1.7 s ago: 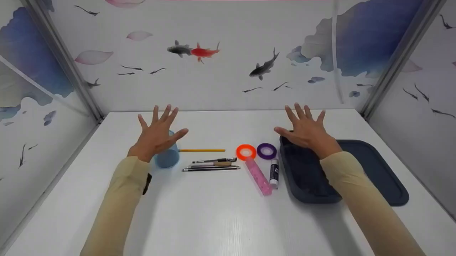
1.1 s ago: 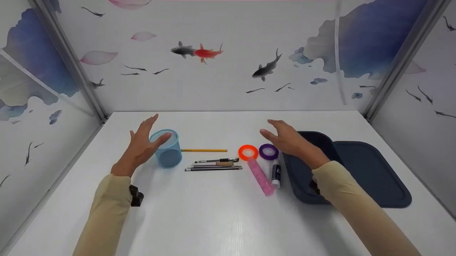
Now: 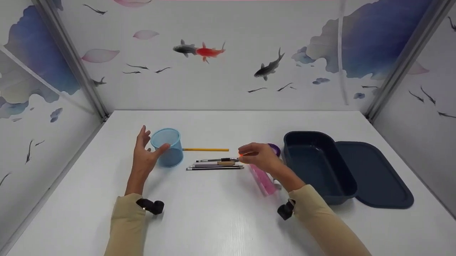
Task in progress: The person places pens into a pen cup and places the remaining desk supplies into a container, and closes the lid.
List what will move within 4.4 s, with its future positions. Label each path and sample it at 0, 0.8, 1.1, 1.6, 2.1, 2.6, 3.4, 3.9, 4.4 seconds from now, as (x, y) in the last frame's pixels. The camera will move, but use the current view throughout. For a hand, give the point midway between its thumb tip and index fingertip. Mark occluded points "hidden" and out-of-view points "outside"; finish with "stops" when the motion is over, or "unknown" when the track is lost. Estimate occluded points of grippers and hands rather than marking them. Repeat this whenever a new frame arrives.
black pencil with silver end: (215, 169) (215, 169) (215, 169) (214, 169) (215, 170) (215, 171) (211, 163) (211, 155) (202, 136)
right hand: (243, 155) (238, 165) (239, 167) (240, 167) (240, 170) (240, 173) (233, 155) (226, 138) (219, 117)

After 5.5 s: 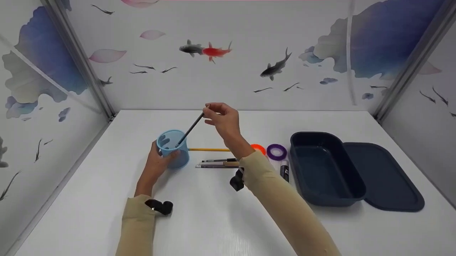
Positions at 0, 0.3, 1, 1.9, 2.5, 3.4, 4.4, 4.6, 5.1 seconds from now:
black pencil with silver end: (191, 129) (186, 134) (181, 141) stops
dark striped pencil: (222, 167) (222, 167) (222, 167) (222, 167) (222, 167) (222, 170) (221, 168) (220, 167) (220, 152)
right hand: (209, 110) (205, 117) (198, 128) (213, 140) (228, 154) (239, 168) (242, 167) (240, 165) (229, 141)

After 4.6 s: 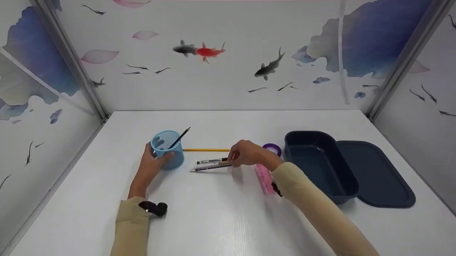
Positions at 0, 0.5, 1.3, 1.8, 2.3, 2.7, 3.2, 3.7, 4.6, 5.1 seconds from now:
dark striped pencil: (215, 167) (214, 152) (195, 137) (187, 130) (184, 135) (178, 140) (176, 143) (177, 142) hidden hidden
right hand: (235, 164) (223, 141) (205, 122) (205, 116) (199, 122) (192, 128) (185, 136) (189, 140) (223, 151) (226, 162)

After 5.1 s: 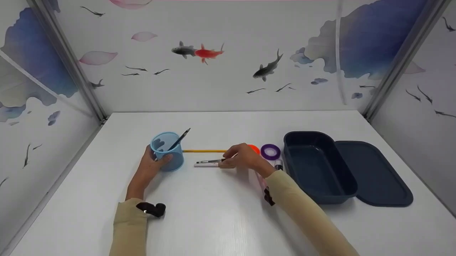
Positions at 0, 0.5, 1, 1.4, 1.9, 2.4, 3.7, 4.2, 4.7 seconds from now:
white pen with tan cap: (214, 165) (215, 165) (216, 166) (216, 163) (214, 158) (202, 150) (180, 139) (176, 143) (174, 145)
right hand: (226, 162) (228, 165) (229, 168) (226, 165) (223, 150) (215, 139) (197, 129) (194, 134) (189, 136)

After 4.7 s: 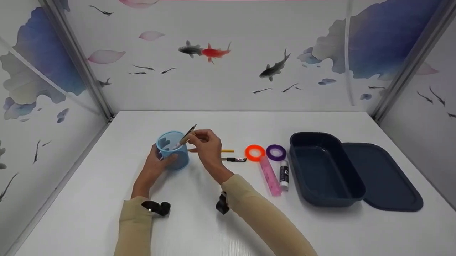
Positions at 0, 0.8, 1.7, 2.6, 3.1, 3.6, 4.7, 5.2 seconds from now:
clear gel pen with black cap: (225, 159) (225, 159) (225, 159) (225, 160) (225, 159) (225, 159) (218, 152) (217, 151)
right hand: (194, 135) (201, 140) (228, 149) (235, 156) (236, 158) (237, 160) (227, 151) (223, 142)

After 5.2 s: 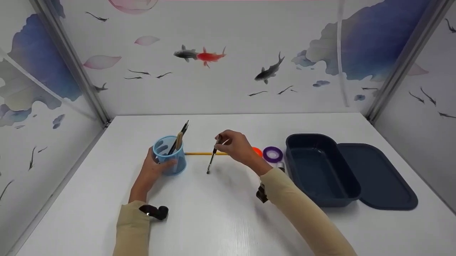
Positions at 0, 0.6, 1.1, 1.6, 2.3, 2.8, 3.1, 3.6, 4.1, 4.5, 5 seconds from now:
clear gel pen with black cap: (214, 154) (202, 138) (191, 129) (184, 132) (181, 140) (179, 145) stops
right hand: (219, 145) (211, 128) (201, 121) (196, 123) (191, 133) (186, 138) (188, 142) (195, 142) (209, 140) (213, 143) (215, 149)

